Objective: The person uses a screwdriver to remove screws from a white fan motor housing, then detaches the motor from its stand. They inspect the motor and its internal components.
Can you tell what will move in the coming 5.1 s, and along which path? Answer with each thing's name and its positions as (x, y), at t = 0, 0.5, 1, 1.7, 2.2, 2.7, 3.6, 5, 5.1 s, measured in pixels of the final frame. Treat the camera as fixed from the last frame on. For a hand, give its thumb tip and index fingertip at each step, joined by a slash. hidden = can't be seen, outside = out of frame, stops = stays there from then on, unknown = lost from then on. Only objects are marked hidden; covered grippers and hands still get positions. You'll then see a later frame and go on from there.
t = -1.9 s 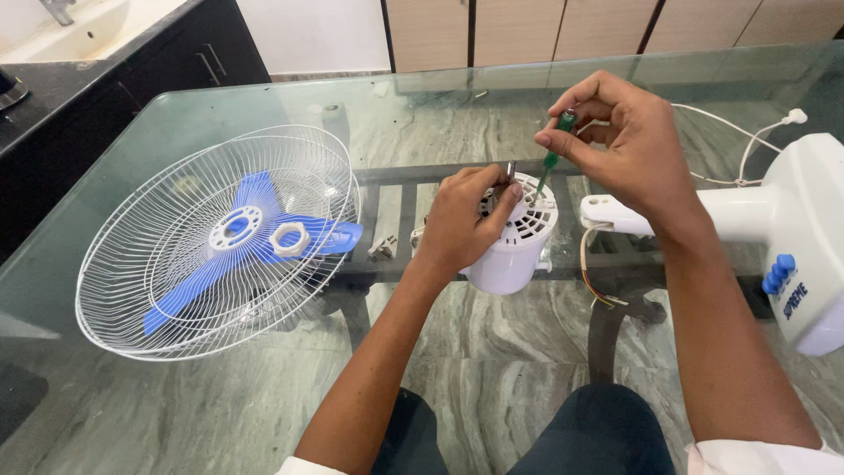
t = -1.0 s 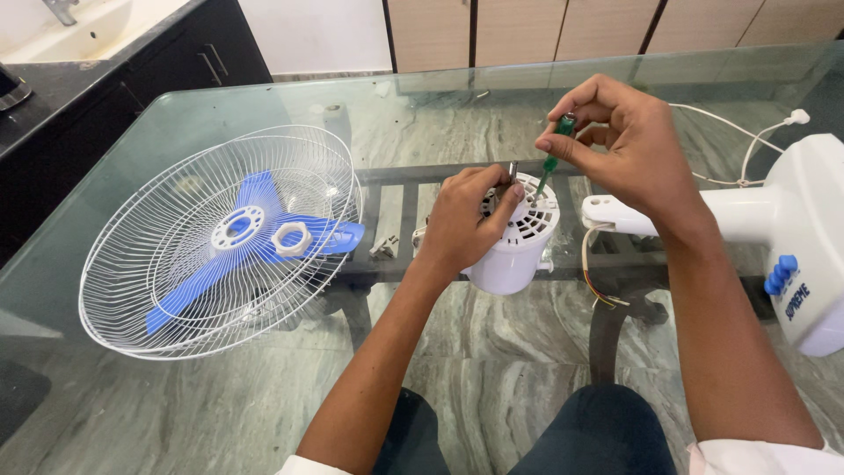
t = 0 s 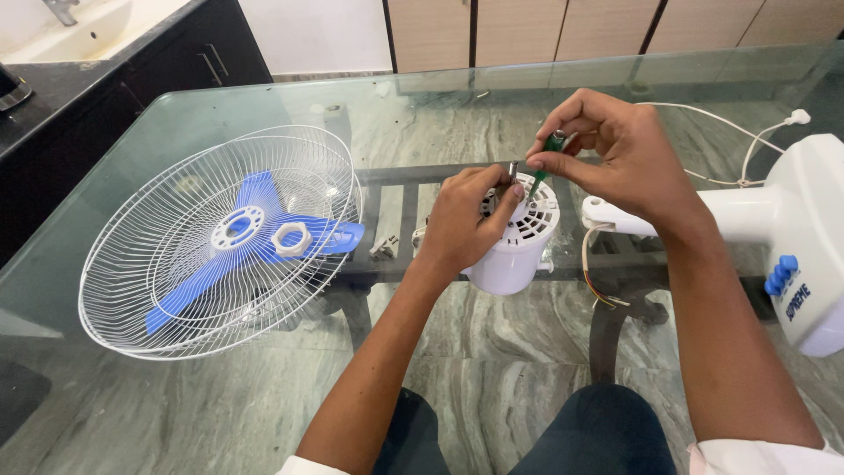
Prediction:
green-handled screwdriver: (543, 169) (554, 163) (552, 166) (551, 173) (550, 172) (553, 172) (560, 166) (539, 155) (559, 138)
right hand: (536, 163)/(545, 139) (546, 152)/(557, 130) (544, 155)/(555, 134) (543, 176)/(554, 152) (543, 174)/(555, 150) (545, 175)/(557, 153) (561, 155)/(569, 129) (543, 136)/(530, 119) (566, 119)/(547, 98)

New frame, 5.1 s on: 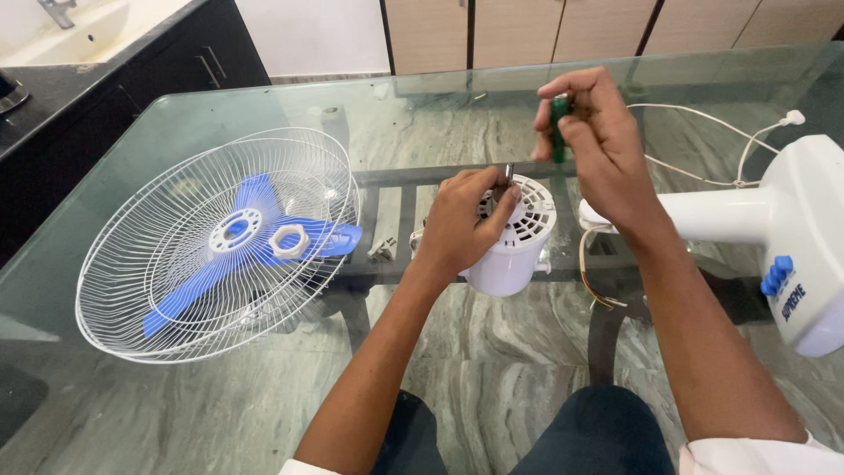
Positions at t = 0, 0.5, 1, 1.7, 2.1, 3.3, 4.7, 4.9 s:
green-handled screwdriver: (559, 139) (568, 179) (541, 186) (544, 197) (545, 203) (547, 204) (557, 199) (551, 198)
right hand: (567, 119)/(548, 99) (538, 215)/(540, 200) (534, 199)/(537, 190) (534, 203)/(552, 197) (534, 204)/(555, 205) (529, 213)/(541, 204) (530, 207)/(534, 197) (530, 204)/(540, 196)

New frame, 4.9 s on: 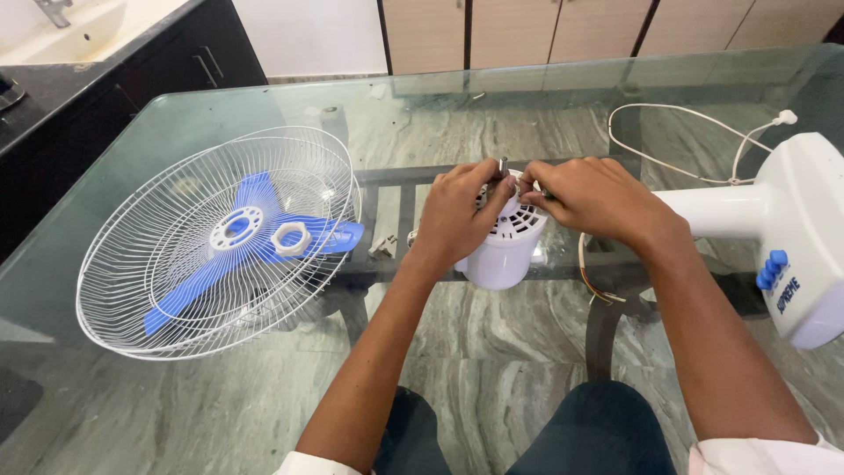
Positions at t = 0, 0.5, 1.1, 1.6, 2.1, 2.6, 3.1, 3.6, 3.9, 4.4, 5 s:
green-handled screwdriver: (547, 195) (550, 194) (564, 159) (561, 159) (554, 160) (552, 162) (552, 162) (549, 161) (550, 157) (556, 157) (549, 154)
left hand: (513, 181)/(497, 185) (514, 180)/(496, 187) (521, 218)/(515, 183) (518, 211)/(513, 182) (516, 213)/(514, 187) (517, 213)/(515, 185) (516, 211)/(514, 186) (516, 213)/(513, 197) (524, 205)/(515, 196) (520, 211)/(519, 199) (518, 210)/(518, 198)
right hand: (527, 202)/(537, 193) (528, 203)/(535, 195) (546, 135)/(533, 126) (557, 120)/(549, 113) (550, 128)/(542, 121) (546, 132)/(539, 124) (547, 130)/(539, 121) (530, 147)/(539, 135) (532, 147)/(540, 134) (542, 164)/(539, 125) (526, 151)/(531, 122)

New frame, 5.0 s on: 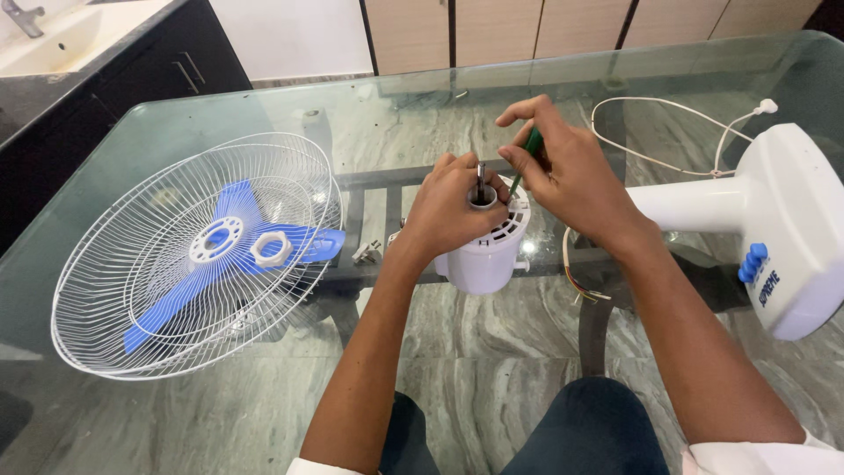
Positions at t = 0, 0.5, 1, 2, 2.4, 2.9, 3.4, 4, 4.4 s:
green-handled screwdriver: (526, 156) (532, 156) (524, 146) (518, 149) (503, 153) (507, 158) (541, 126) (559, 108) (561, 107)
left hand: (499, 212)/(499, 200) (499, 213)/(504, 200) (500, 210)/(500, 199) (497, 210)/(493, 201) (500, 211)/(495, 198) (501, 211)/(487, 200) (504, 211)/(504, 199) (509, 206)/(498, 199) (510, 176)/(503, 170)
right hand: (503, 154)/(507, 124) (518, 163)/(511, 128) (507, 162)/(519, 110) (500, 162)/(506, 105) (512, 161)/(495, 111) (504, 171)/(495, 126) (544, 137)/(546, 87) (558, 118)/(570, 67) (561, 117)/(577, 65)

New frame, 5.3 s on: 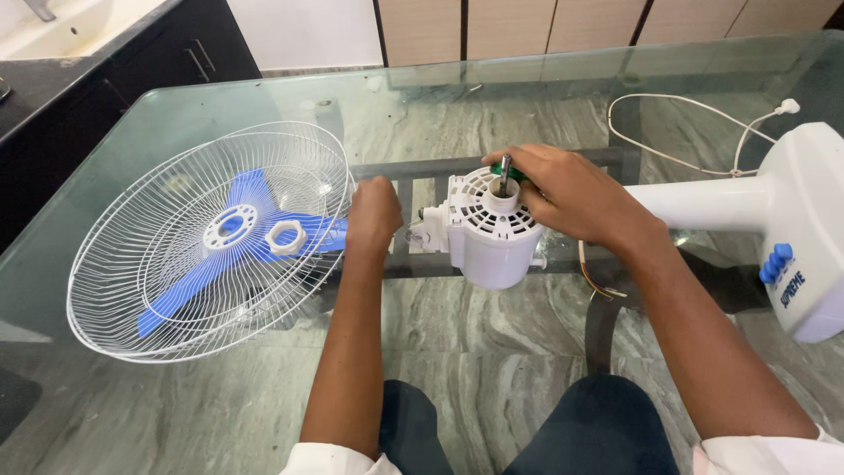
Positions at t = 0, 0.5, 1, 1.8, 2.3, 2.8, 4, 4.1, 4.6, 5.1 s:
green-handled screwdriver: (509, 173) (510, 173) (511, 174) (576, 115) (575, 129) (559, 130) (550, 145) (549, 146) (548, 144) (557, 139)
white fan motor housing: (494, 230) (495, 230) (494, 231) (500, 229) (515, 231) stops
left hand: (390, 203)/(389, 203) (387, 213)/(388, 208) (407, 195)/(401, 196) (509, 202)/(512, 182) (541, 195)/(501, 187) (534, 187)/(530, 177) (537, 192)/(535, 177) (540, 193)/(537, 176) (538, 196)/(536, 176) (536, 178)/(532, 171)
right hand: (521, 191)/(490, 159) (526, 192)/(492, 160) (532, 193)/(493, 160) (564, 124)/(561, 82) (560, 108)/(591, 81) (538, 120)/(567, 90) (541, 154)/(539, 119) (539, 157)/(537, 118) (548, 142)/(550, 110) (540, 143)/(565, 106)

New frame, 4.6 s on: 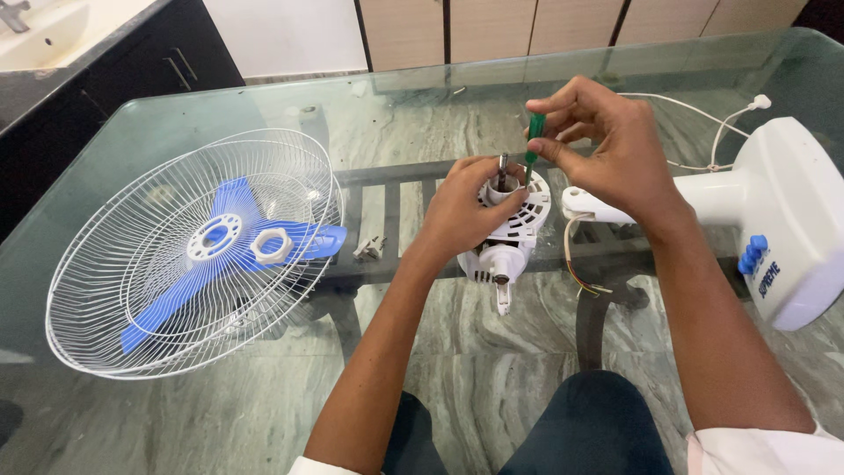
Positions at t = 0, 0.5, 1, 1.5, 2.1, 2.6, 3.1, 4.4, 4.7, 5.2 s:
left hand: (524, 196)/(521, 176) (521, 178)/(517, 172) (521, 184)/(519, 173) (524, 183)/(526, 167) (518, 184)/(518, 175) (517, 188)/(520, 179) stops
right hand: (531, 143)/(532, 111) (524, 144)/(546, 107) (531, 141)/(542, 119) (530, 136)/(544, 105) (520, 135)/(540, 119) (527, 135)/(531, 114) (527, 131)/(526, 99) (527, 128)/(541, 114) (535, 124)/(539, 107) (536, 132)/(525, 125)

